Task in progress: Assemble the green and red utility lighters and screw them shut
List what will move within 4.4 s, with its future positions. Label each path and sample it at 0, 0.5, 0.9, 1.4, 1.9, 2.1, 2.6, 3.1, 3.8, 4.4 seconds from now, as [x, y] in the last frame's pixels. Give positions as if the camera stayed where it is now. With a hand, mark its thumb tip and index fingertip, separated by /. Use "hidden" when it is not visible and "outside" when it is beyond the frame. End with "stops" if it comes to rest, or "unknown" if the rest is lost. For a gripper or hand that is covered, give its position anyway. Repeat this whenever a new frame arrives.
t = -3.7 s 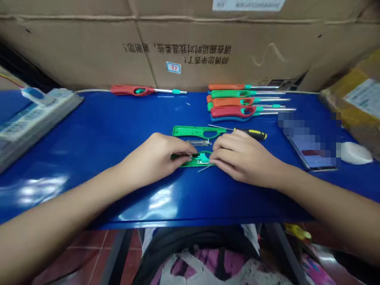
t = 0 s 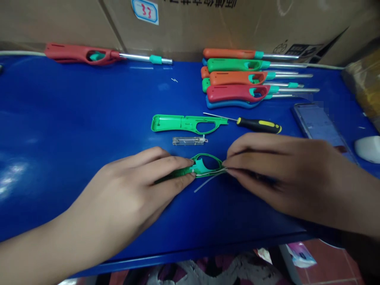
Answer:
clear fuel tank: [189, 141] [189, 141] [189, 141] [189, 141] [189, 141] [189, 141] [187, 146] [173, 147] [177, 142] [183, 154]
left hand: [179, 185]/[197, 178] [179, 186]/[197, 177] [181, 187]/[196, 179] [186, 187]/[197, 179] [191, 182]/[199, 175] [195, 181]/[202, 164] [180, 152]/[185, 147] [173, 157]/[177, 146] [179, 155]/[179, 144] [191, 165]/[191, 168]
right hand: [237, 172]/[229, 177] [245, 167]/[235, 170] [251, 171]/[251, 190] [230, 165]/[236, 167] [228, 158]/[234, 158] [224, 164]/[221, 160] [220, 181]/[213, 170] [218, 185]/[211, 175] [218, 184]/[205, 176] [216, 179]/[210, 180]

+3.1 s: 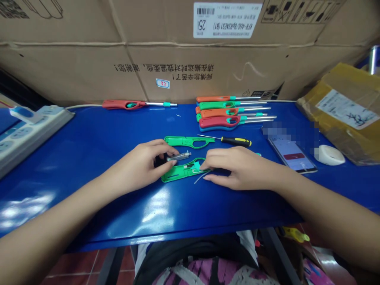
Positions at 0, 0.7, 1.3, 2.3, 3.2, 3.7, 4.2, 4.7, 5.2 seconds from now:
clear fuel tank: [178, 158] [181, 153] [184, 159] [182, 165] stops
left hand: [178, 161]/[180, 156] [182, 158]/[182, 153] [188, 161]/[190, 167] [185, 163]/[185, 171] [184, 163]/[186, 170] [185, 164]/[187, 173] [188, 166]/[188, 174] stops
right hand: [208, 178]/[204, 174] [208, 179]/[200, 175] [205, 174]/[202, 176] [204, 169]/[205, 172] [204, 170]/[204, 173] [203, 170]/[204, 174] [203, 171]/[204, 175] [202, 173]/[203, 178] [203, 169]/[205, 174]

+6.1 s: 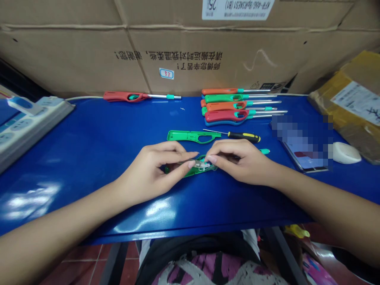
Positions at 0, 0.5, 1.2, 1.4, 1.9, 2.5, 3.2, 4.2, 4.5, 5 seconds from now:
green lighter body with metal nozzle: [200, 168] [200, 168] [199, 168] [199, 168] [203, 165] [198, 165] [199, 159] [203, 157] stops
green lighter cover shell: [193, 136] [193, 136] [193, 136] [193, 136] [193, 136] [193, 136] [193, 136] [192, 137] [197, 140] [199, 141]
clear fuel tank: [191, 163] [190, 160] [189, 158] [189, 159] [186, 168] [182, 169] [180, 161] hidden hidden [186, 161]
left hand: [193, 166]/[202, 155] [192, 164]/[200, 156] [195, 162]/[197, 157] [195, 164]/[199, 159] [192, 170]/[197, 167] [188, 172]/[189, 171] [185, 162]/[187, 157] [185, 168]/[201, 162] [188, 169]/[202, 159] [184, 152]/[189, 137]
right hand: [209, 160]/[208, 165] [209, 164]/[206, 167] [209, 163]/[209, 166] [209, 163]/[210, 168] [214, 155]/[210, 157] [213, 177]/[195, 169] [215, 164]/[198, 146] [222, 142]/[212, 139] [219, 147]/[218, 146] [220, 132]/[225, 135]

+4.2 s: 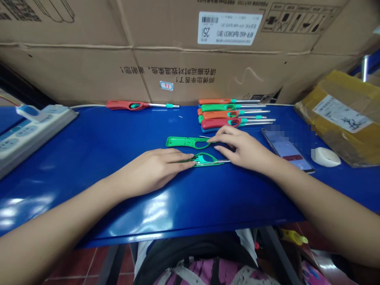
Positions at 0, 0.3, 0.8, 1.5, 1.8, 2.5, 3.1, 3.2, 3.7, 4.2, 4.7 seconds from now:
green lighter cover shell: [189, 142] [194, 145] [195, 146] [195, 162] [194, 162] [195, 163] [195, 163] [195, 163] [194, 158] [196, 163] [196, 156]
left hand: [183, 172]/[197, 166] [185, 172]/[199, 163] [182, 156]/[187, 143] [182, 171]/[186, 160] [183, 170]/[187, 161] [187, 173]/[187, 161] [187, 174]/[187, 162] [187, 174]/[187, 162] [182, 166]/[186, 157] [187, 170]/[185, 171] [182, 165]/[184, 160]
right hand: [217, 147]/[208, 144] [215, 152]/[213, 151] [214, 138]/[219, 141] [209, 167]/[204, 157] [207, 168]/[203, 158] [207, 170]/[206, 158] [207, 170]/[206, 159] [207, 171]/[206, 159] [206, 165]/[202, 160] [208, 165]/[206, 163] [213, 160]/[216, 158]

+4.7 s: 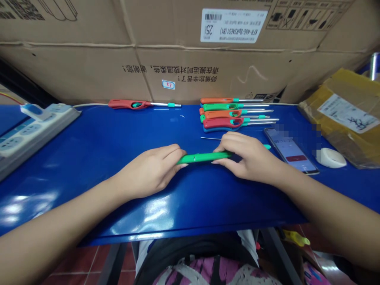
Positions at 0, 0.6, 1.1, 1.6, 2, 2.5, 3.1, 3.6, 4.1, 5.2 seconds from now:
green lighter body with metal nozzle: [201, 159] [199, 155] [197, 161] [197, 163] [195, 159] [192, 155] [193, 158] [193, 157] [196, 161] [199, 166]
green lighter cover shell: [198, 156] [196, 152] [192, 159] [191, 160] [189, 157] [186, 151] [186, 154] [186, 154] [191, 158] [195, 163]
left hand: [184, 165]/[186, 160] [184, 162]/[184, 160] [190, 149]/[180, 172] [195, 169]/[197, 159] [192, 165]/[194, 157] [187, 155]/[187, 149] [189, 163]/[190, 154] [187, 163]/[191, 152] [190, 166]/[193, 152] [195, 171]/[197, 158]
right hand: [215, 160]/[218, 158] [213, 158]/[213, 154] [212, 169]/[202, 151] [211, 166]/[200, 162] [213, 164]/[206, 160] [214, 163]/[210, 159] [217, 160]/[219, 161] [217, 159]/[216, 157] [219, 156]/[220, 155] [208, 168]/[201, 161]

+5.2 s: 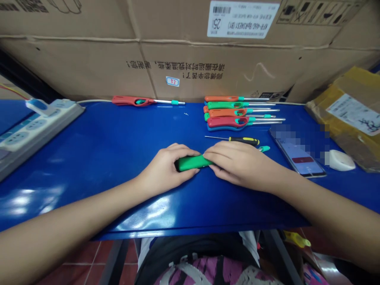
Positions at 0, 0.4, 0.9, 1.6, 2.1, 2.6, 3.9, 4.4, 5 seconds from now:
green lighter body with metal nozzle: [203, 165] [196, 163] [195, 164] [193, 164] [193, 163] [203, 163] [203, 159] stops
green lighter cover shell: [199, 162] [193, 160] [192, 161] [191, 160] [190, 156] [208, 144] [211, 142] stops
left hand: [199, 170]/[201, 157] [192, 168]/[197, 158] [193, 168]/[196, 158] [192, 167]/[196, 155] [193, 167]/[196, 151] [188, 173]/[189, 134] [190, 169]/[204, 157] [191, 167]/[208, 155] [191, 166]/[206, 153]
right hand: [212, 167]/[204, 160] [206, 166]/[204, 164] [205, 167]/[205, 165] [203, 165]/[207, 165] [202, 158]/[206, 161] [211, 137]/[207, 135] unknown

